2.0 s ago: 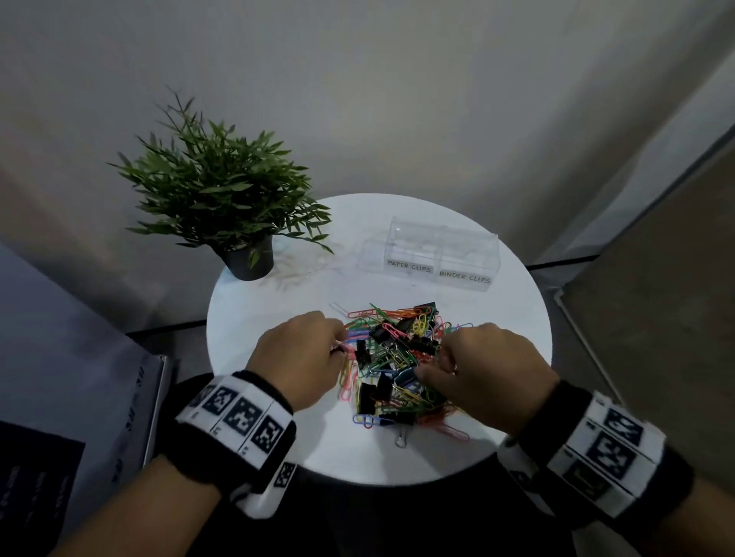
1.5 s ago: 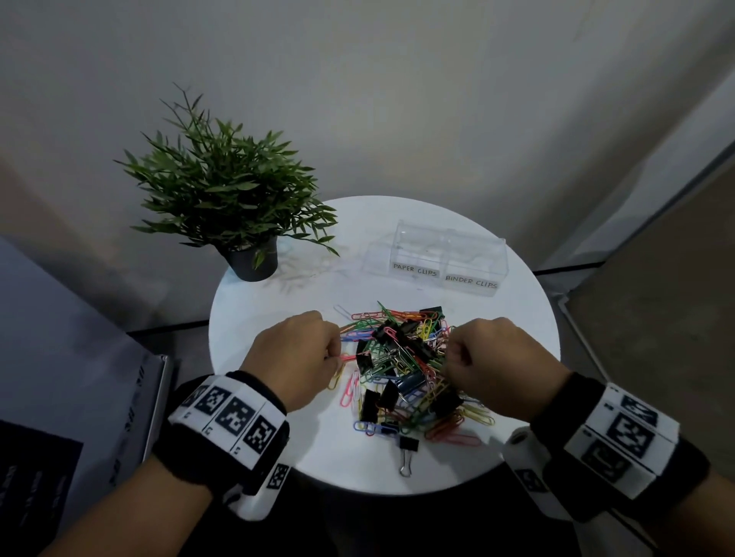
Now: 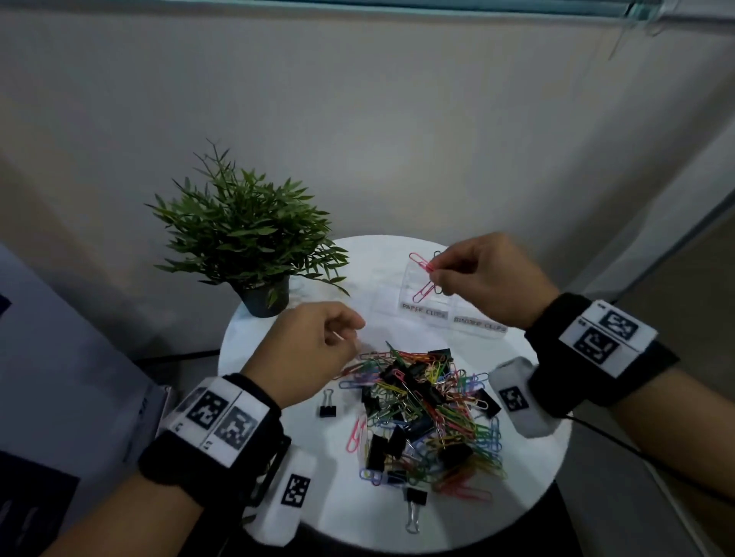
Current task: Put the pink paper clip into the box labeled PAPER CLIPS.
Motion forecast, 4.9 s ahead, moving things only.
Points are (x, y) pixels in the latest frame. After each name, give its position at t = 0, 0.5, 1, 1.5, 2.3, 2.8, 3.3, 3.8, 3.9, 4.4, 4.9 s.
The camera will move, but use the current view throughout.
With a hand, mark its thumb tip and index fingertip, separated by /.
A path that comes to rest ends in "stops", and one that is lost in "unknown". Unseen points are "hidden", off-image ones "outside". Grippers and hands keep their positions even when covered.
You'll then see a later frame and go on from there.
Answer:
pink paper clips: (424, 277) (423, 291) (425, 304) (425, 304) (425, 304) (425, 304) (425, 304) (425, 304) (425, 304) (425, 304) hidden
linked pink paper clips: (469, 494) (469, 494) (469, 494) hidden hidden hidden (497, 383) (469, 325) (462, 310) (440, 262) (435, 301)
red paper clip: hidden hidden hidden hidden (462, 490) (462, 490) (480, 487) (452, 370) (448, 350) (427, 264) hidden
left hand: (357, 339)/(365, 327) (341, 368)/(353, 363) (346, 391)/(352, 374) (406, 487)/(419, 470) (391, 447)/(399, 441) (404, 473)/(421, 481) (459, 467)/(458, 463) (453, 451)/(450, 454) (450, 430)/(445, 437) (413, 260)/(409, 269) (425, 294)/(431, 282)
right hand: (435, 274)/(427, 273) (439, 284)/(429, 290) (454, 386)/(441, 387) (472, 500)/(471, 488) (482, 454)/(473, 461) (494, 454)/(469, 465) (522, 393)/(502, 376) (502, 333)/(473, 312) (495, 316)/(465, 298) (457, 264)/(443, 258) (454, 284)/(444, 278)

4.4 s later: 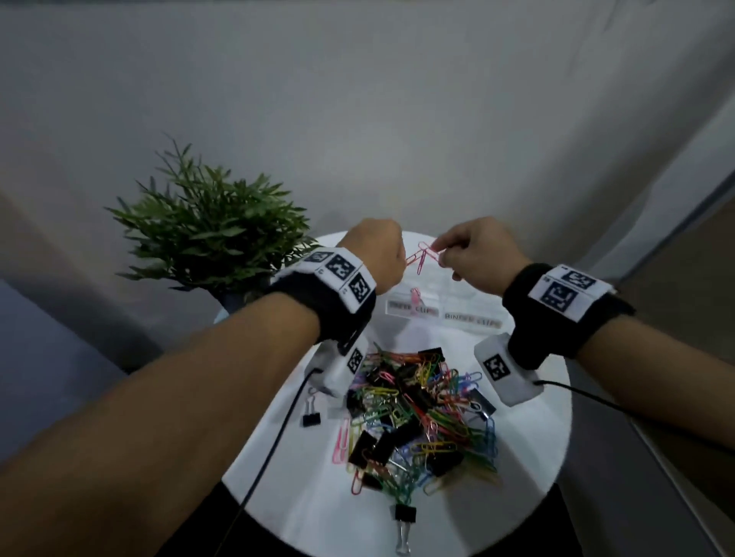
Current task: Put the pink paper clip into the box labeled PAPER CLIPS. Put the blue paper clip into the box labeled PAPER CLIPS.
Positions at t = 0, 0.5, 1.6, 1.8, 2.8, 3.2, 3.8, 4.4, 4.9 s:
linked pink paper clips: (427, 255) (425, 296) stops
blue and green paper clips: hidden hidden (461, 368) (467, 344) (455, 350) (446, 320) (436, 270) hidden hidden
orange paper clip: hidden hidden hidden hidden (332, 375) (368, 318) hidden hidden hidden
left hand: (397, 255)/(394, 265) (411, 290)/(418, 277) (403, 372)/(420, 373) (367, 367)/(387, 372) (310, 373)/(318, 387) (359, 305)/(365, 313) (399, 279)/(413, 281) (390, 393)/(401, 391) (397, 492)/(402, 492)
right hand: (445, 257)/(430, 251) (442, 278)/(431, 272) (472, 349)/(456, 354) (481, 328)/(463, 332) (464, 331)/(451, 327) (465, 306)/(456, 303) (457, 267)/(449, 262) (432, 295)/(419, 293) (458, 515)/(458, 516)

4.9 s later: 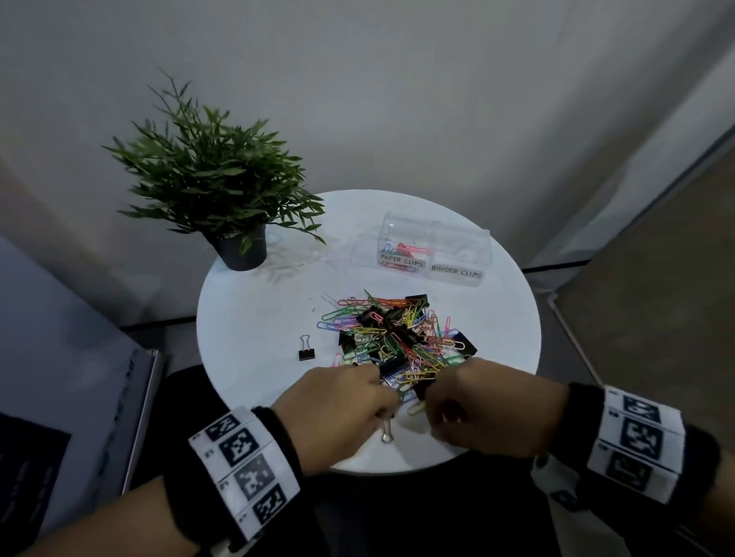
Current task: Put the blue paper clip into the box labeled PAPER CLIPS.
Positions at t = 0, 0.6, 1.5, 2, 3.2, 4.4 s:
left hand: (385, 409)/(389, 411) (358, 326)/(365, 324) (336, 309)/(342, 310) (368, 303)/(377, 301) (394, 215)/(391, 227) (359, 306)/(371, 304)
right hand: (437, 427)/(437, 429) (448, 331)/(444, 335) (453, 290)/(455, 302) (448, 303)/(449, 310) (452, 287)/(454, 290) (415, 229)/(406, 227)

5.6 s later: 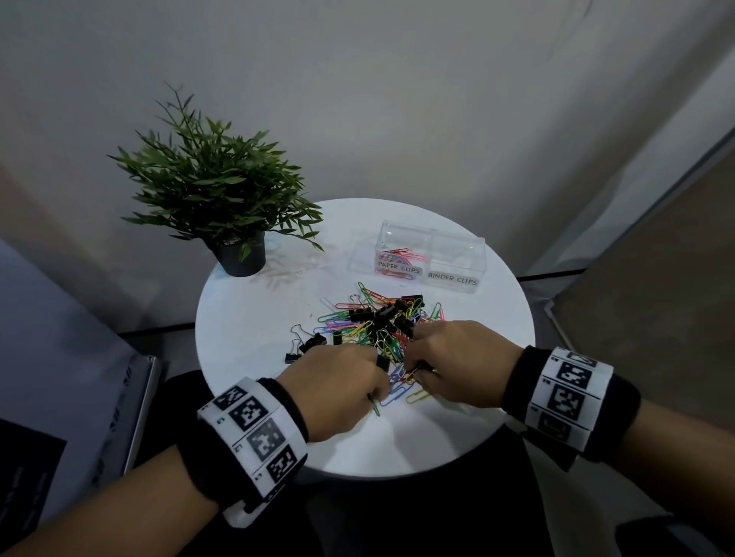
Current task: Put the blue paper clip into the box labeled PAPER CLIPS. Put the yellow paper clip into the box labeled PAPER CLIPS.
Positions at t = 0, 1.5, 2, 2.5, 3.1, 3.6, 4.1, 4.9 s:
linked yellow paper clips: hidden (429, 382) (420, 290) (420, 244) hidden hidden hidden hidden
yellow paper clip: (418, 396) (418, 396) (418, 396) (418, 396) (418, 396) (405, 411) (392, 427) (395, 432)
yellow paper clip: (457, 378) (457, 378) (457, 378) (457, 378) (457, 378) (454, 382) (441, 402) (423, 421)
left hand: (373, 389)/(390, 393) (376, 378)/(380, 384) (384, 252)/(382, 263) (398, 247)/(397, 243) (375, 274)/(386, 272) (410, 402)/(425, 391) (353, 450)/(350, 447) (378, 420)/(384, 421)
right hand: (417, 366)/(409, 372) (444, 358)/(415, 369) (445, 293)/(420, 283) (442, 235)/(423, 217) (426, 252)/(420, 259) (464, 370)/(451, 372) (449, 401)/(456, 409) (434, 410)/(424, 417)

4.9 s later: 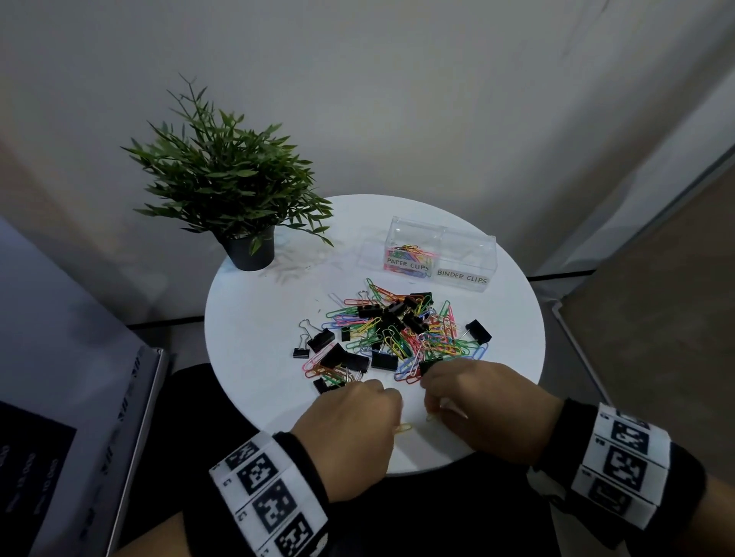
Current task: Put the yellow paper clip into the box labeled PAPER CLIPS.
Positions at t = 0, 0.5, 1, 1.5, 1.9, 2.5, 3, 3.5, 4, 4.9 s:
yellow paper clip: (402, 428) (295, 335) hidden hidden hidden hidden hidden hidden hidden hidden
red paper clip: hidden hidden (434, 404) (436, 410) (438, 365) (441, 302) (443, 253) (425, 237) hidden hidden
left hand: (386, 416)/(391, 417) (291, 342)/(295, 330) (322, 359)/(328, 350) (339, 367)/(343, 367) (329, 370)/(329, 375) (341, 298)/(346, 300) (407, 214)/(418, 213) (401, 228)/(417, 224) (369, 298)/(385, 299) (375, 355)/(387, 344)
right hand: (442, 408)/(432, 414) (436, 417)/(422, 417) (448, 394)/(421, 386) (444, 402)/(445, 410) (424, 397)/(436, 401) (424, 356)/(418, 360) (447, 250)/(451, 231) (430, 231)/(431, 223) (430, 241)/(426, 239) (452, 377)/(432, 365)

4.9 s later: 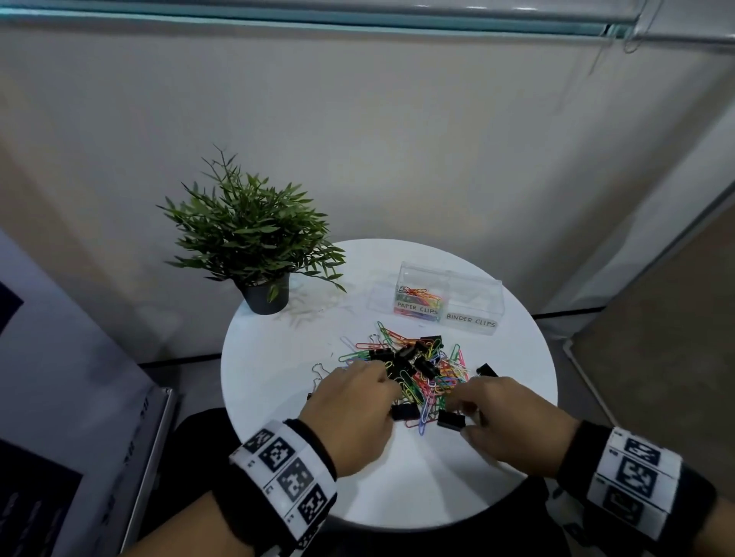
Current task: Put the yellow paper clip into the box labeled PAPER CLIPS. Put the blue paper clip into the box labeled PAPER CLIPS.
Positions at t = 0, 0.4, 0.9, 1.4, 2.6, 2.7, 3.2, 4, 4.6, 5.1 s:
yellow paper clip: hidden hidden hidden hidden (426, 343) (425, 333) (428, 270) hidden hidden hidden
linked blue and green paper clips: hidden hidden hidden hidden hidden hidden (459, 300) (420, 283) hidden hidden
left hand: (388, 401)/(399, 389) (385, 405)/(396, 399) (433, 389)/(436, 381) (428, 391)/(427, 381) (405, 343)/(409, 345) (402, 335)/(406, 336) (409, 272)/(411, 266) (410, 313)/(417, 312) (415, 397)/(424, 403) (402, 433)/(413, 426)
right hand: (466, 425)/(445, 412) (484, 416)/(465, 412) (483, 412)/(469, 419) (481, 415)/(480, 423) (475, 380)/(473, 389) (478, 372)/(477, 381) (483, 297)/(486, 306) (438, 283)/(441, 294) (473, 358)/(467, 365) (501, 416)/(489, 416)

